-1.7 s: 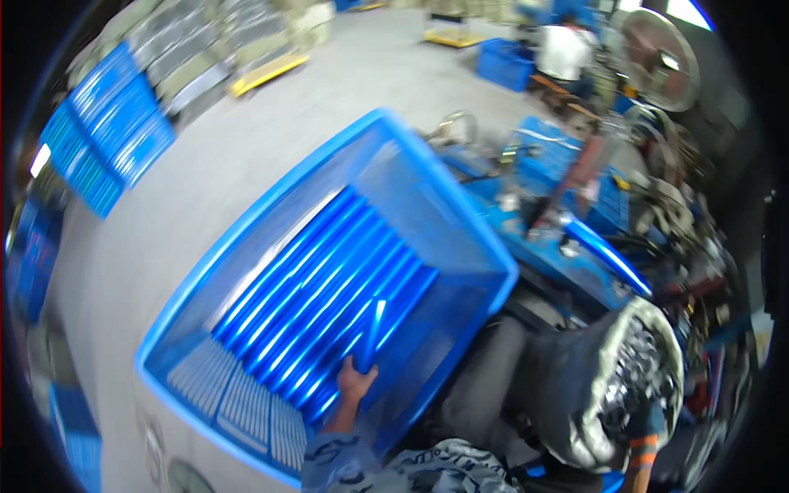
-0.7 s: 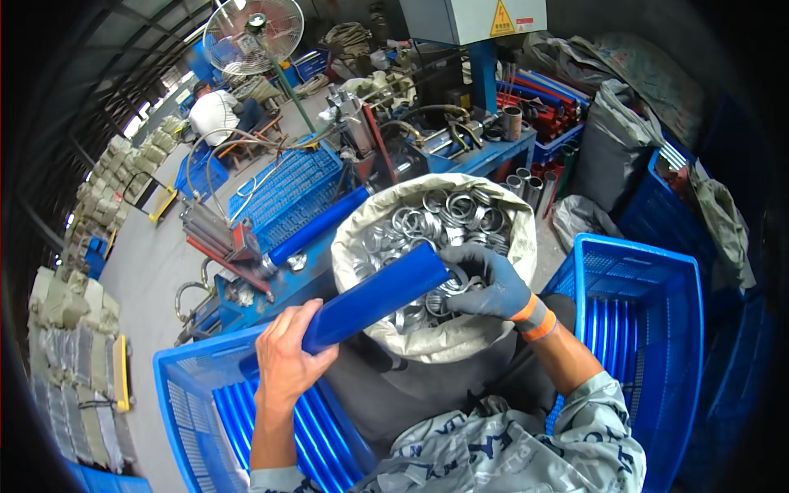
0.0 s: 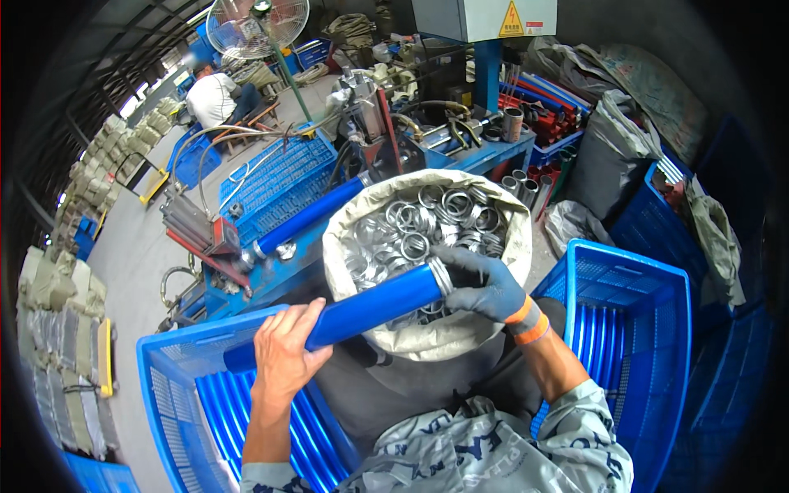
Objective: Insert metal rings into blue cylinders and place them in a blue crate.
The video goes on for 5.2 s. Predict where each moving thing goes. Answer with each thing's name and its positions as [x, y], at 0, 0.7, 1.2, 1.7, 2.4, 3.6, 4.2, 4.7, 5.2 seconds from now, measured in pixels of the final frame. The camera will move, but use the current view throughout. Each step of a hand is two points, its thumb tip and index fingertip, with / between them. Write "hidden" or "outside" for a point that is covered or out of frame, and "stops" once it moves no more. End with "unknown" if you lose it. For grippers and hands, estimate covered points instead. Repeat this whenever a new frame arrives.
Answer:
blue metal cylinder: [309, 216] [309, 216] [309, 216] [309, 216] [309, 216] [402, 63] [650, 254] [596, 347] [576, 346]
blue metal cylinder: [339, 319] [290, 338] [335, 327] [331, 323] [298, 311] [283, 205] [298, 218] stops
white sack of metal rings: [427, 263] [427, 263] [427, 263] [427, 263] [427, 263] [427, 263] [427, 263] [388, 273] [392, 277]
silver threaded ring: [440, 276] [169, 352] [215, 349] [214, 345] [224, 351] [223, 247] [244, 255] hidden hidden
silver threaded ring: hidden [444, 283] [436, 299] [434, 295] [375, 273] [359, 170] [360, 187] hidden hidden
left hand: [324, 345]/[320, 303] [271, 351]/[272, 319] [303, 340]/[310, 313] [306, 336]/[308, 310] [272, 332]/[286, 309] [283, 204]/[285, 208] [294, 216]/[305, 228] [273, 319]/[274, 311] [345, 338]/[343, 330]
right hand: [446, 308]/[433, 254] [456, 311]/[449, 300] [440, 320]/[433, 268] [441, 310]/[431, 271] [391, 249]/[382, 218] [410, 147]/[417, 109] [612, 286]/[626, 268] [576, 375]/[587, 377] [574, 357]/[581, 357]

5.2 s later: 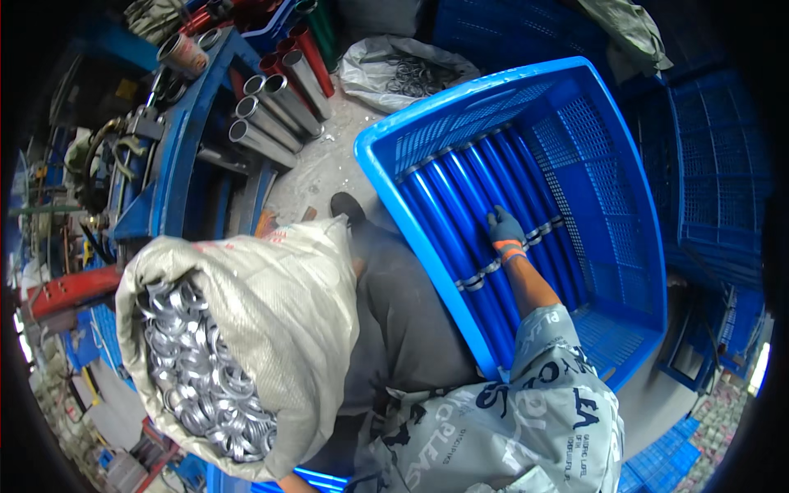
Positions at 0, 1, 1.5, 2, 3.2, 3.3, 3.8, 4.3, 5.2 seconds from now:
blue metal cylinder: hidden [378, 449] [362, 456] [301, 448] outside outside outside outside outside
white sack of metal rings: [234, 351] [233, 325] stops
silver threaded ring: hidden hidden hidden hidden [217, 450] [222, 457] [226, 450] hidden outside
left hand: [273, 391]/[266, 383] [345, 433]/[345, 440] [316, 436]/[326, 444] [317, 441]/[323, 446] outside outside outside/[219, 491] outside outside/[219, 490]
right hand: [491, 215]/[499, 206] [249, 354]/[218, 352] [247, 314]/[235, 305] [251, 357]/[229, 354] [232, 480]/[187, 409] [239, 480]/[186, 420] [252, 464]/[202, 436] [262, 441]/[244, 434] [241, 467]/[213, 438]

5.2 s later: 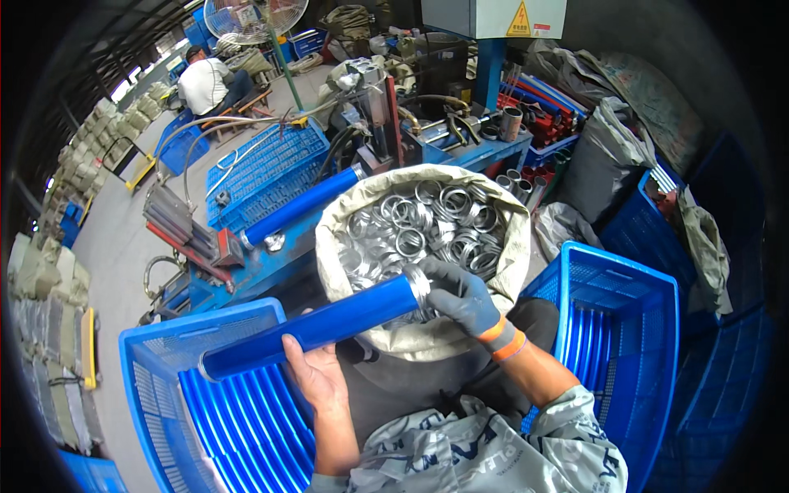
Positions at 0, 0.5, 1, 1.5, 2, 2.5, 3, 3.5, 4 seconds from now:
blue metal cylinder: [300, 206] [300, 206] [294, 206] [277, 217] [477, 48] [608, 147] [582, 342] [585, 354] [587, 348]
blue metal cylinder: [314, 330] [315, 315] [229, 312] [222, 356] [242, 176] [277, 190] [286, 186] stops
white sack of metal rings: [423, 260] [423, 260] [423, 260] [423, 260] [423, 260] [423, 260] [379, 250] [380, 270] [400, 263]
silver threaded ring: [245, 239] [245, 239] [245, 235] [232, 246] [328, 153] [578, 24] hidden hidden hidden
silver threaded ring: [359, 173] [359, 173] [380, 172] [402, 171] [424, 171] [559, 266] [573, 323] [579, 358] [581, 382]
silver threaded ring: [205, 367] [200, 361] [203, 377] [186, 412] [218, 236] [241, 246] hidden hidden hidden
silver threaded ring: [418, 287] [404, 283] [310, 282] [273, 321] [351, 160] [355, 174] hidden hidden hidden
left hand: [283, 340]/[289, 314] [279, 335]/[286, 309] [238, 351]/[252, 326] [228, 389]/[237, 373] [274, 193]/[278, 200] [294, 200]/[300, 211] [299, 215]/[309, 212] [311, 306]/[317, 299] [273, 302]/[269, 297]
right hand: [430, 294]/[419, 268] [413, 297]/[401, 269] [321, 178]/[319, 160] [304, 191]/[293, 180] [431, 136]/[434, 114] [582, 241]/[592, 217] [582, 364]/[598, 365] [570, 381]/[582, 381] [573, 341]/[576, 338]

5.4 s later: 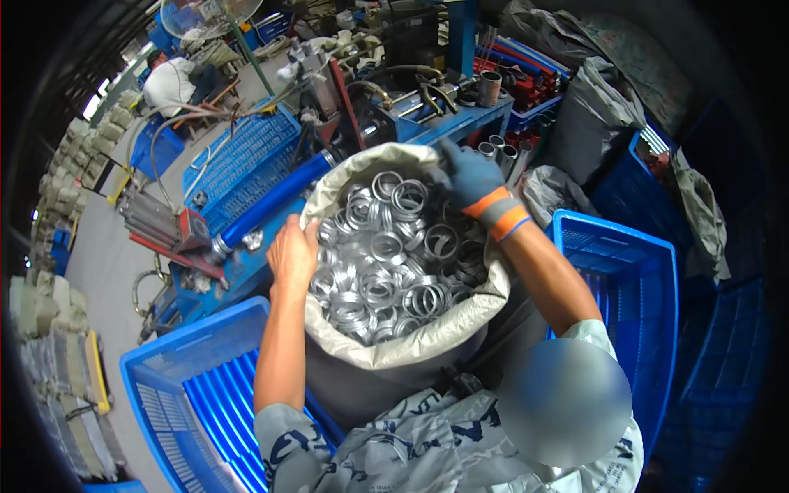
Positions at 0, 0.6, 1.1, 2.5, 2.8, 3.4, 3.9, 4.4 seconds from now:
white sack of metal rings: [401, 256] [402, 261] [397, 281] [406, 251] [401, 259] [401, 261] [394, 258] [395, 248]
left hand: [310, 225]/[290, 222] [298, 206]/[309, 212] [324, 223]/[315, 224] [293, 310]/[307, 289] [354, 345]/[356, 343] [349, 350]/[360, 330] [310, 306]/[308, 295] [307, 292]/[306, 285]
right hand: [427, 175]/[442, 145] [441, 155]/[443, 167] [395, 184]/[400, 171] [517, 231]/[495, 226] [505, 287]/[500, 278] [519, 278]/[492, 271] [468, 222]/[477, 204] [483, 194]/[480, 195]

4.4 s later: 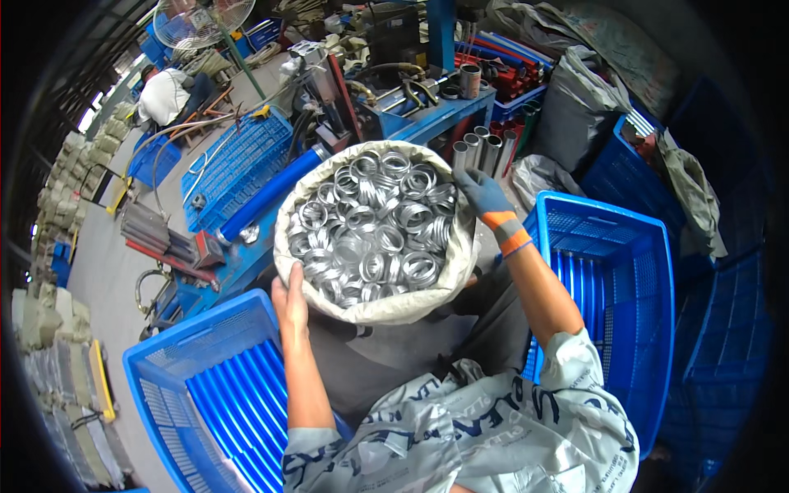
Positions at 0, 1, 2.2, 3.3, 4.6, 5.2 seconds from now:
blue metal cylinder: hidden hidden [323, 442] [243, 316] [175, 324] [217, 339]
white sack of metal rings: [375, 232] [352, 241] [346, 244] stops
silver threaded ring: hidden hidden [294, 293] [308, 263] [101, 284] [138, 355]
left hand: [292, 271]/[292, 266] [259, 255]/[267, 250] [342, 447]/[330, 450] [237, 342]/[224, 307] [209, 338]/[197, 311] [184, 348]/[197, 323]
right hand: [452, 175]/[451, 178] [446, 173]/[450, 174] [369, 266]/[339, 244] [328, 282]/[322, 245] [371, 239]/[362, 219] [369, 247]/[370, 240]

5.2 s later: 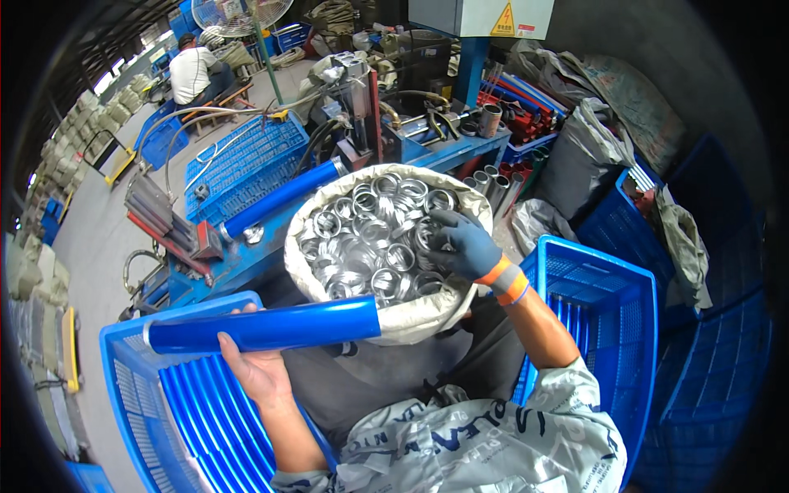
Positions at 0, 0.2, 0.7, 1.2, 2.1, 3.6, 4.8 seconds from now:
blue metal cylinder: [280, 197] [280, 197] [280, 197] [280, 197] [270, 198] [513, 151] [561, 339]
blue metal cylinder: [263, 330] [273, 316] [284, 307] [268, 304] [194, 337] [268, 206] hidden
silver threaded ring: [224, 232] [224, 232] [224, 232] [224, 232] [221, 226] [493, 43] hidden
silver threaded ring: [339, 166] [339, 166] [339, 166] [339, 166] [318, 161] [451, 257] hidden
silver threaded ring: [148, 336] [165, 350] [174, 359] [164, 351] [162, 392] [210, 240] hidden
silver threaded ring: [430, 234] [412, 237] [390, 256] [371, 256] [213, 287] [325, 175] hidden
left hand: [218, 337]/[235, 310] [223, 332]/[242, 302] [241, 326]/[254, 295] [238, 317]/[249, 289] [175, 364]/[184, 345] [250, 226]/[262, 234] [249, 309]/[256, 314]
right hand: [434, 255]/[437, 249] [431, 240]/[419, 238] [398, 279]/[388, 231] [380, 276]/[366, 233] [300, 180]/[297, 177] [495, 236]/[499, 218] [548, 351]/[556, 347]

